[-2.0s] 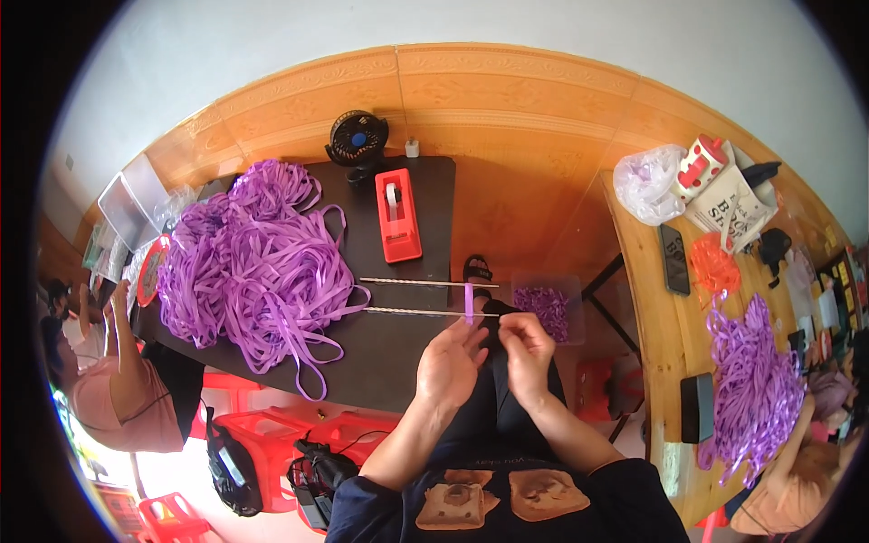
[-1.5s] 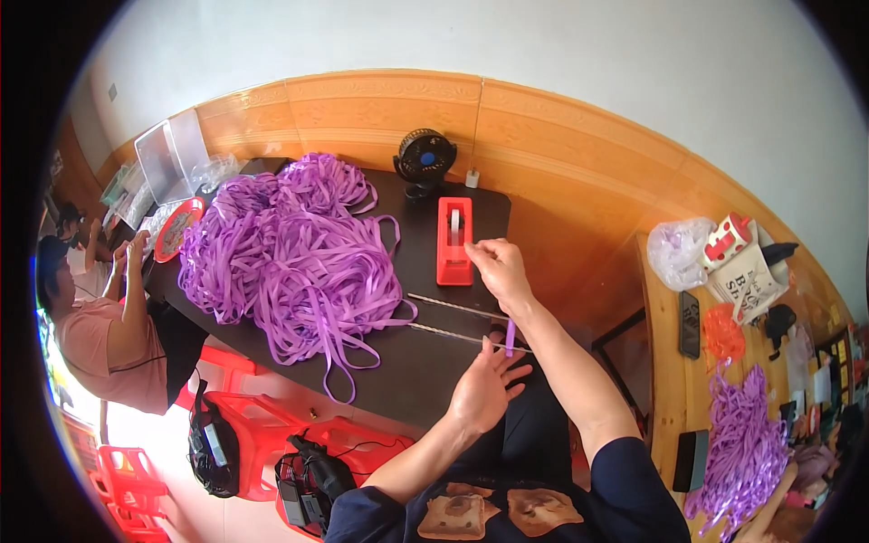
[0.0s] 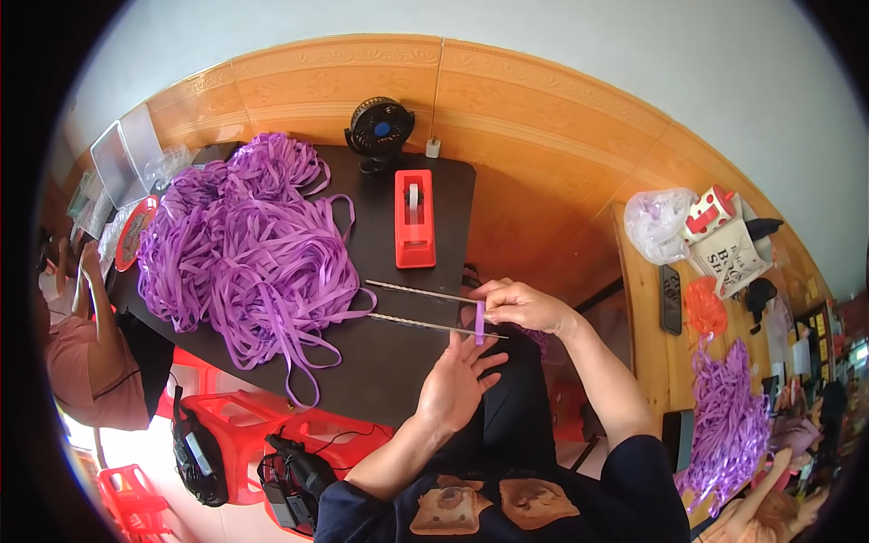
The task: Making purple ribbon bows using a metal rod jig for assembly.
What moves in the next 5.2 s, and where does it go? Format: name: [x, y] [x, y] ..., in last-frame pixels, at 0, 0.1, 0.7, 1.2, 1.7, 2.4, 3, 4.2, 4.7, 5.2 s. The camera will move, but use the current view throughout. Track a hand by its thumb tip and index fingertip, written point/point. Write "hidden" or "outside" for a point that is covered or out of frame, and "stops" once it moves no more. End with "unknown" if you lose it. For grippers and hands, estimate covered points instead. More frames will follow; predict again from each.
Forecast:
right hand: [490, 319]/[491, 324] [487, 321]/[489, 324] [483, 322]/[488, 323] [474, 321]/[490, 323] [474, 314]/[499, 314] [493, 324]/[484, 324] [471, 321]/[461, 320] [484, 317]/[477, 289] [511, 304]/[470, 282] [473, 320]/[461, 292]

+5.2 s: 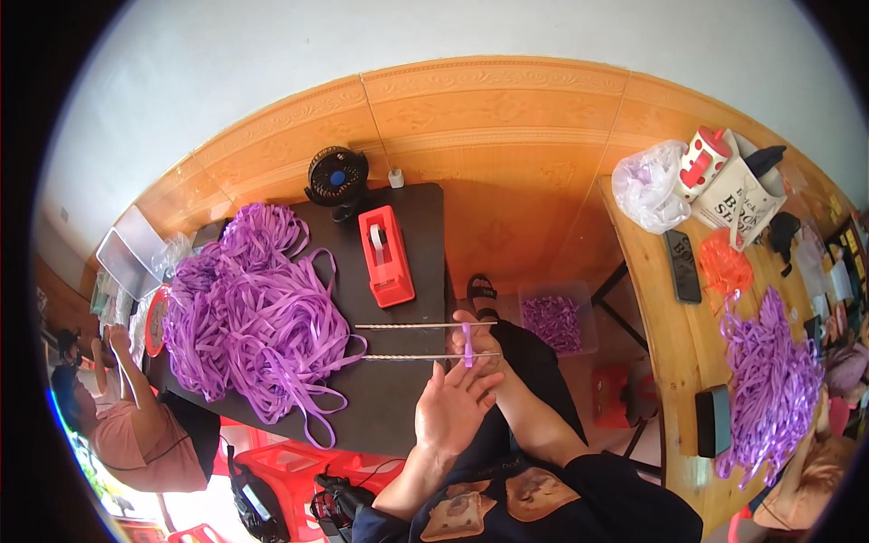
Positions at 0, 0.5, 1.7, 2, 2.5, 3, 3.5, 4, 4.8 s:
purple ribbon strip: hidden hidden hidden hidden [411, 402] [532, 423] [526, 432] [537, 429] [519, 430]
left hand: [433, 366]/[478, 358] [435, 365]/[474, 355] [432, 395]/[431, 385] [364, 411]/[346, 399] [507, 436]/[511, 430] [495, 459]/[496, 452] [521, 430]/[529, 439] [508, 435]/[523, 432] [509, 435]/[522, 434]
right hand: [469, 339]/[453, 313] [479, 324]/[458, 299] [591, 402]/[585, 397] [599, 410]/[596, 408] [520, 430]/[521, 399] [608, 375]/[586, 376] [537, 442]/[524, 406] [558, 404]/[549, 391] [533, 435]/[527, 429]

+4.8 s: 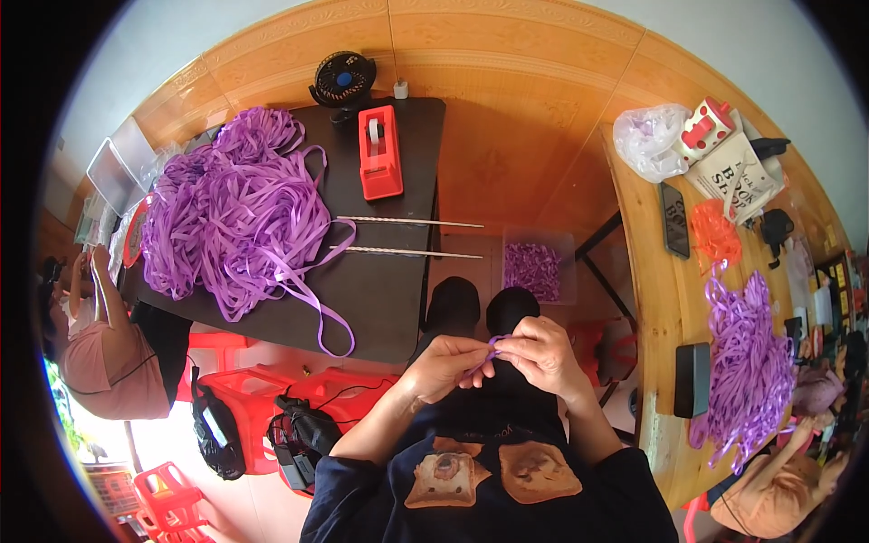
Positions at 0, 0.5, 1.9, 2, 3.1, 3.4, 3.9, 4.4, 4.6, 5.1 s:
purple ribbon strip: [494, 348] [496, 350] [461, 259] [461, 264] [451, 294] [453, 289] [454, 298] [454, 305] [462, 306] [469, 306]
left hand: [483, 352]/[496, 354] [485, 358]/[496, 358] [464, 282]/[469, 280] [467, 293]/[471, 292] [449, 357]/[448, 355] [451, 354]/[448, 345] [450, 374]/[450, 367] [455, 361]/[455, 359] [463, 329]/[461, 326] [462, 267]/[463, 267]
right hand: [509, 355]/[503, 345] [517, 338]/[513, 332] [461, 264]/[460, 261] [461, 274]/[459, 271] [449, 338]/[454, 339] [450, 354]/[454, 352] [451, 374]/[453, 369] [453, 386]/[454, 380] [462, 389]/[461, 384] [475, 388]/[473, 382]

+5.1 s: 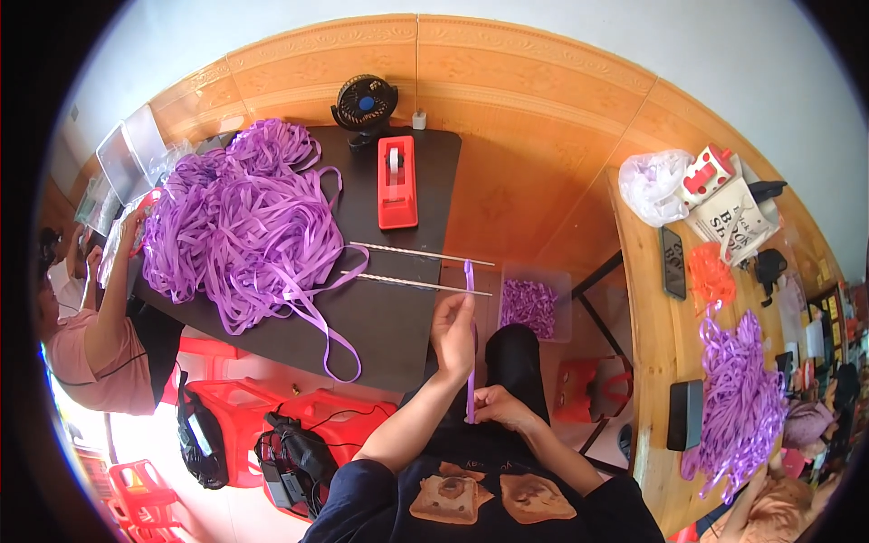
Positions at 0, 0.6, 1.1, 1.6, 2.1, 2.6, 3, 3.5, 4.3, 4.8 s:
purple ribbon strip: [472, 339] [473, 339] [506, 366] [505, 383] [503, 390] [503, 394] [510, 386] [498, 387] [500, 295] [473, 273]
left hand: [470, 301]/[470, 301] [474, 294]/[472, 295] [502, 338]/[502, 339] [489, 380]/[493, 383] [496, 392]/[502, 396] [498, 406]/[501, 401] [494, 390]/[495, 389] [483, 391]/[484, 395] [494, 324]/[497, 323] [472, 297]/[474, 290]
right hand: [472, 420]/[470, 414] [482, 393]/[484, 390] [525, 363]/[534, 334] [517, 379]/[514, 375] [513, 392]/[508, 385] [514, 403]/[512, 398] [520, 388]/[520, 375] [517, 386]/[511, 377] [514, 271]/[514, 262] [472, 246]/[474, 237]

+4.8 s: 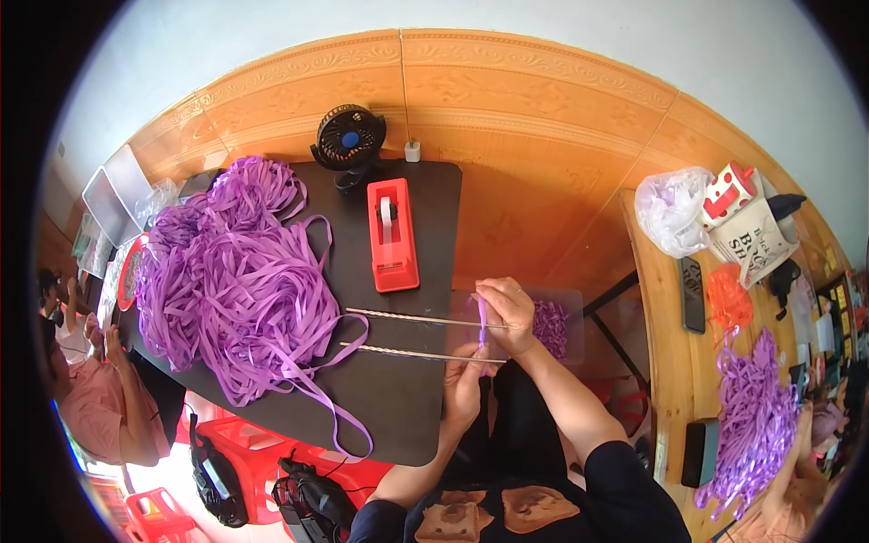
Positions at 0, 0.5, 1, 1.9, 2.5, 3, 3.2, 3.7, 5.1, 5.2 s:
purple ribbon strip: [482, 329] [488, 375] [470, 383] [463, 386] [465, 380] [465, 385] [466, 385] [478, 388] [531, 427] [524, 433]
left hand: [483, 354]/[484, 345] [494, 411]/[496, 409] [466, 449]/[470, 450] [434, 437]/[437, 431] [451, 456]/[454, 446] [455, 462]/[458, 456] [460, 466]/[462, 460] [483, 417]/[483, 416] [520, 431]/[521, 429] [513, 438]/[514, 435]
right hand: [479, 300]/[481, 291] [466, 363]/[469, 360] [461, 428]/[461, 427] [464, 434]/[469, 435] [457, 442]/[462, 442] [457, 461]/[458, 457] [459, 463]/[461, 459] [477, 464]/[479, 460] [545, 431]/[536, 411] [530, 441]/[523, 428]

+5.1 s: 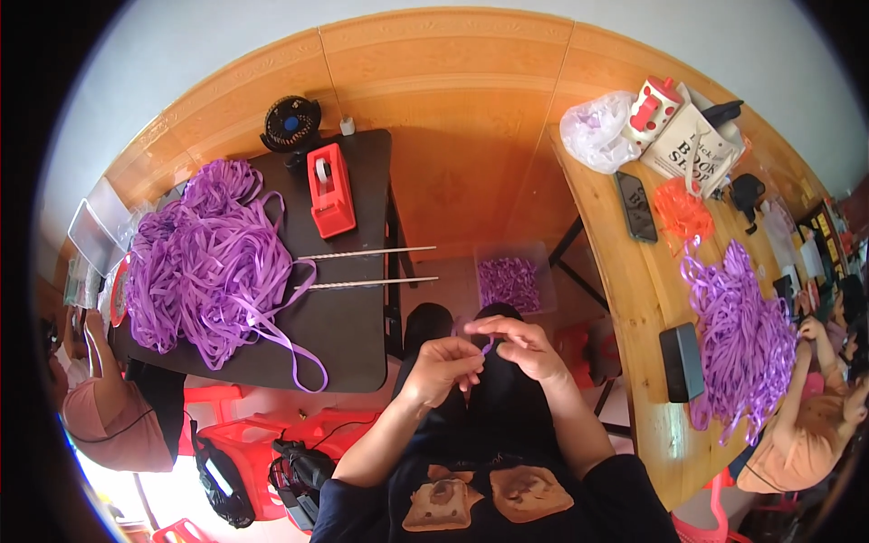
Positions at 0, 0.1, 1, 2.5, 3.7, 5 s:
purple ribbon strip: [486, 350] [480, 357] [473, 375] [470, 357] [427, 290] [421, 333]
left hand: [477, 357]/[479, 355] [471, 364]/[472, 363] [469, 395]/[470, 402] [462, 360]/[465, 362] [436, 315]/[437, 311] [429, 388]/[426, 388]
right hand: [499, 351]/[485, 331] [488, 364]/[477, 351] [481, 392]/[479, 386] [489, 326]/[486, 323] [422, 293]/[418, 288] [430, 414]/[432, 412]

